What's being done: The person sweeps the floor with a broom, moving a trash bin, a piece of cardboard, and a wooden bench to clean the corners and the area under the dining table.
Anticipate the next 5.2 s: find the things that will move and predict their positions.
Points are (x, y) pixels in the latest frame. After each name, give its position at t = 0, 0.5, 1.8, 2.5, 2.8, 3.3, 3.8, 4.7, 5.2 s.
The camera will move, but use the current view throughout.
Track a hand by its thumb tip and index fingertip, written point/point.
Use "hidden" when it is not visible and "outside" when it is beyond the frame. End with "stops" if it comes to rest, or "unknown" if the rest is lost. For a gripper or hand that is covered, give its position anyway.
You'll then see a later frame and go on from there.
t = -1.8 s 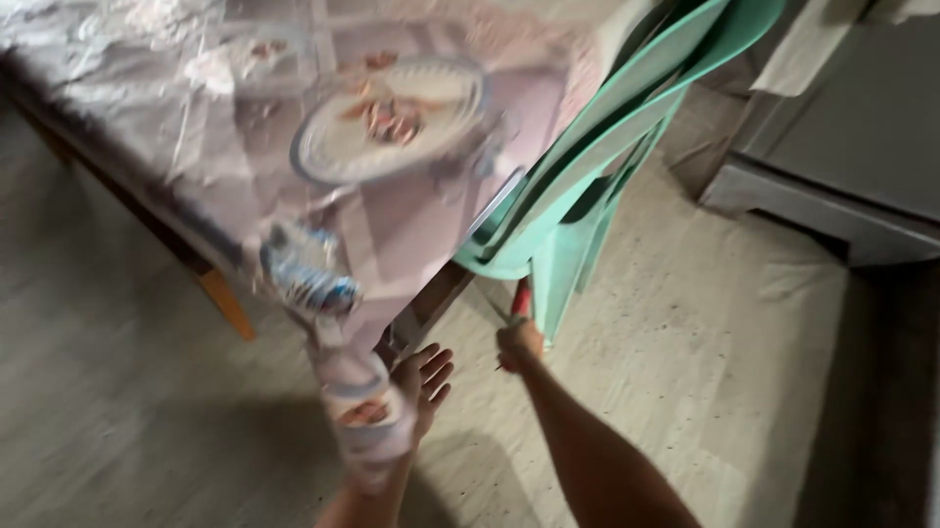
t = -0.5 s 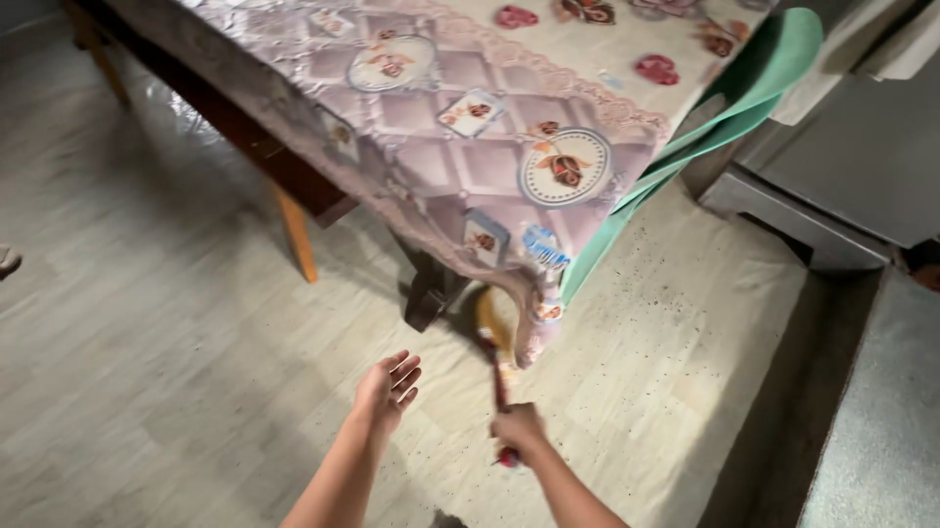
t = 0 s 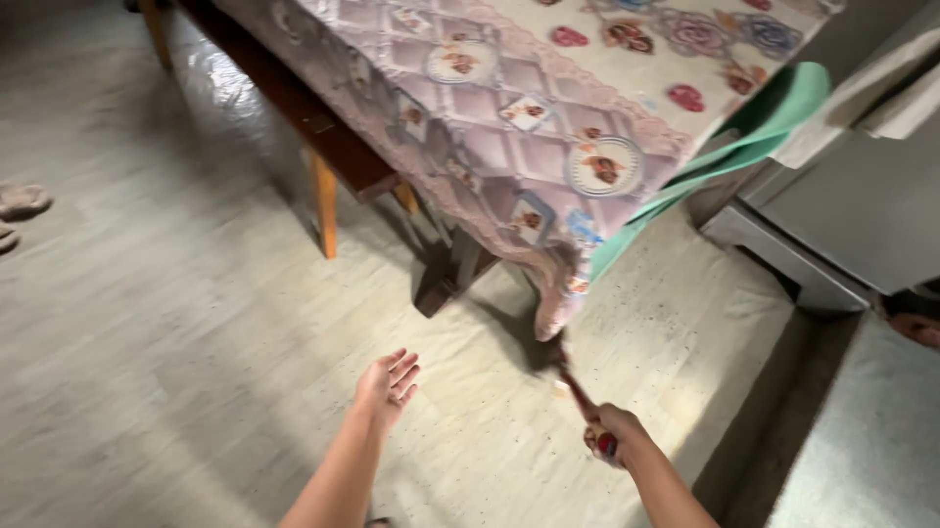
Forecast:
red-handled broom: (574, 387) (361, 360) (304, 260) (268, 244) (303, 336) (224, 350) outside outside outside
left hand: (393, 357)/(403, 349) (267, 330)/(287, 324) (133, 226)/(155, 226) (174, 181)/(195, 186) (168, 208)/(187, 214) (183, 258)/(199, 265) (253, 418)/(256, 424) (207, 501)/(234, 492) (101, 387)/(109, 392)
right hand: (587, 412)/(585, 422) (335, 390)/(345, 384) (295, 279)/(300, 283) (275, 278)/(274, 281) (269, 376)/(265, 384) (193, 374)/(197, 379) outside outside outside

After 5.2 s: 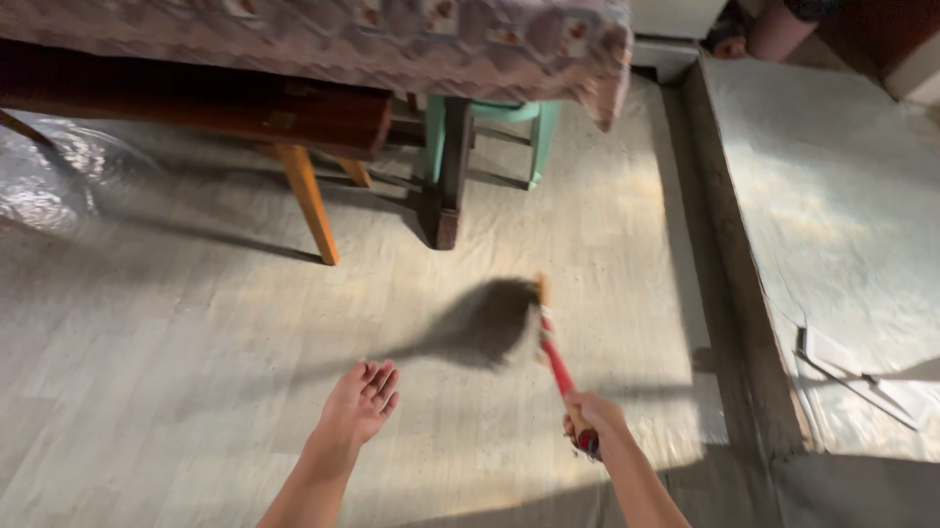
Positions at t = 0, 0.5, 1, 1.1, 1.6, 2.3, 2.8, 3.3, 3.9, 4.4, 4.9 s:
red-handled broom: (555, 364) (329, 389) (267, 333) (304, 337) (116, 321) (156, 235) (187, 166) (99, 162) (89, 129) (150, 134) (202, 150)
left hand: (368, 367)/(376, 367) (144, 362)/(164, 353) (16, 351)/(44, 342) (11, 346)/(39, 337) outside/(10, 285) outside/(13, 198) (6, 157)/(19, 158) outside/(13, 150) (71, 149)/(96, 136) (216, 118)/(220, 112) (277, 124)/(279, 122)
right hand: (569, 396)/(571, 409) (310, 439)/(319, 431) (271, 363)/(275, 374) (296, 362)/(301, 371) (141, 342)/(147, 348) (155, 254)/(163, 259) (170, 188)/(175, 193) (116, 170)/(125, 180) (110, 123)/(116, 140) (299, 128)/(302, 136) (384, 157)/(386, 165)

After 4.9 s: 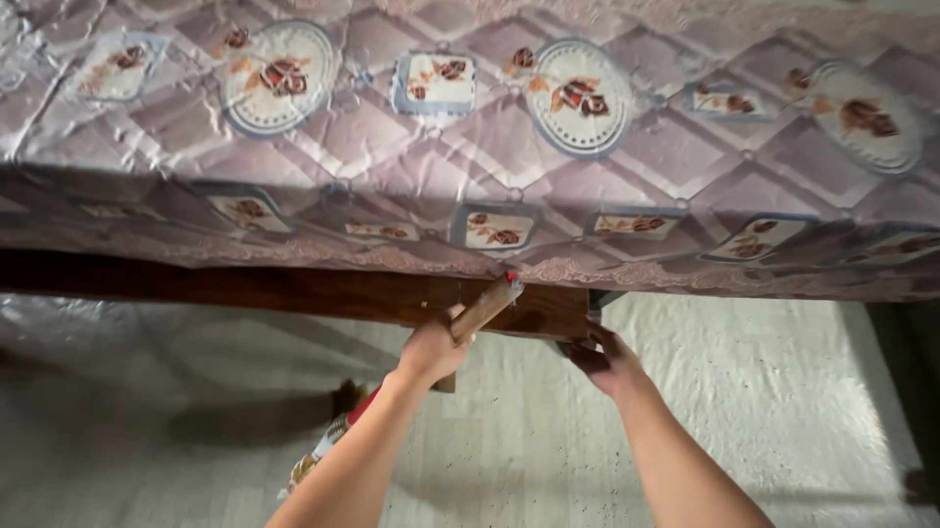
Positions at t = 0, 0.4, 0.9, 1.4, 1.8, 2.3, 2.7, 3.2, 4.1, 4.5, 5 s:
red-handled broom: (367, 405) (368, 411) (313, 509) outside outside outside outside outside hidden outside (524, 485)
long wooden bench: (235, 286) (238, 290) (225, 326) (147, 390) (34, 510) outside outside outside outside stops
left hand: (470, 336)/(467, 324) (465, 335)/(464, 315) (424, 392)/(424, 375) outside outside outside outside outside outside outside outside
right hand: (587, 323)/(580, 325) (574, 310)/(567, 317) (556, 353)/(553, 369) (518, 463)/(523, 475) outside outside outside outside unknown

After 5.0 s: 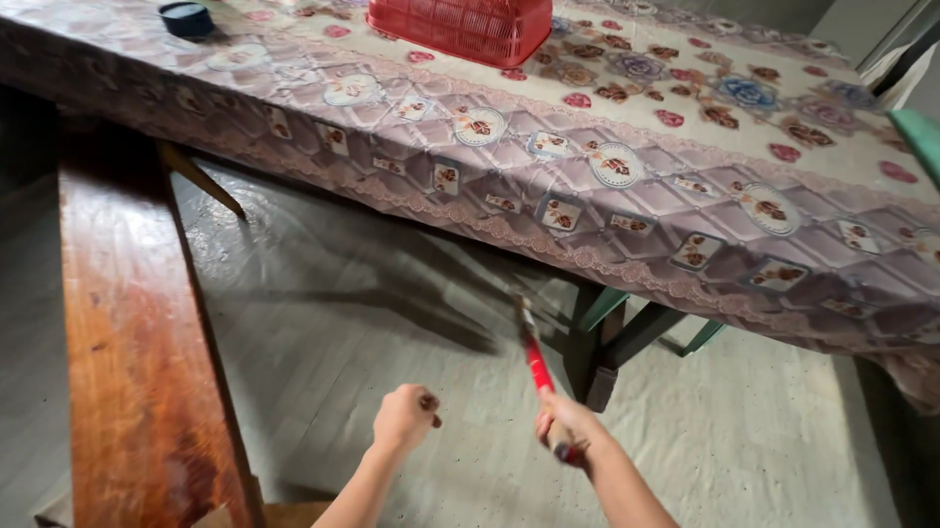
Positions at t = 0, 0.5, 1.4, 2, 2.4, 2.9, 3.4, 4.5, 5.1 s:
red-handled broom: (538, 367) (523, 335) (419, 285) (483, 291) (373, 276) (480, 302) (405, 284) (379, 273) (440, 277)
left hand: (437, 402)/(436, 405) (407, 322)/(410, 325) (363, 304)/(368, 305) (348, 315)/(353, 314) (324, 307)/(329, 307) (335, 317)/(340, 316) (329, 323)/(334, 320) (303, 317)/(308, 315) (343, 302)/(350, 301)
right hand: (544, 390)/(546, 406) (522, 356)/(526, 360) (426, 309)/(429, 311) (457, 310)/(461, 310) (381, 296)/(383, 299) (457, 321)/(461, 321) (395, 312)/(398, 307) (358, 303)/(373, 290) (433, 310)/(434, 303)

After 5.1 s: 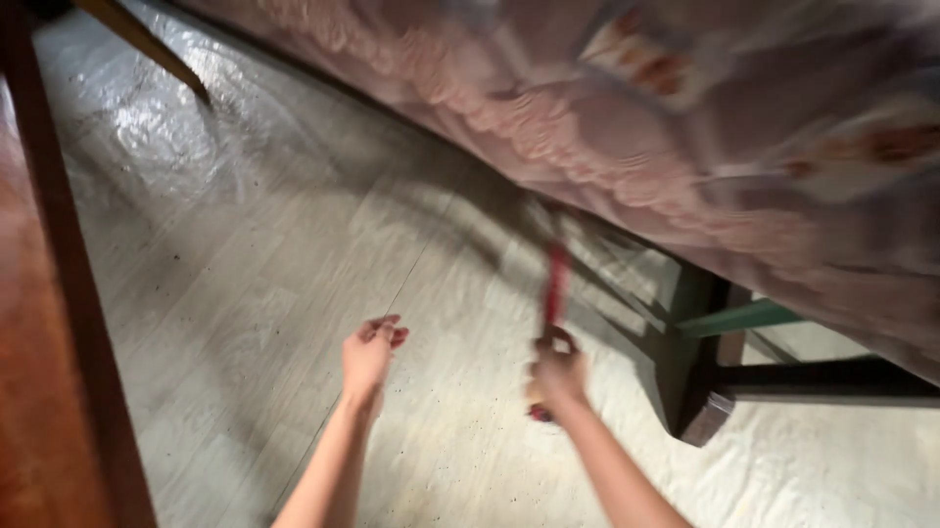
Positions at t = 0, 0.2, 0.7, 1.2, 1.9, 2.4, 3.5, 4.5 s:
red-handled broom: (555, 290) (675, 357) (447, 328) (580, 338) (437, 278) (266, 302) (160, 162) (179, 115)
left hand: (385, 330)/(395, 322) (394, 338)/(404, 330) (346, 360)/(359, 358) (262, 368)/(287, 372) (113, 330)/(148, 328) (43, 293)/(91, 299) outside outside
right hand: (540, 351)/(539, 335) (640, 361)/(640, 362) (447, 362)/(446, 377) (559, 358)/(560, 374) (454, 297)/(450, 314) (307, 316)/(317, 336) (188, 185)/(195, 197) (187, 170)/(189, 171)

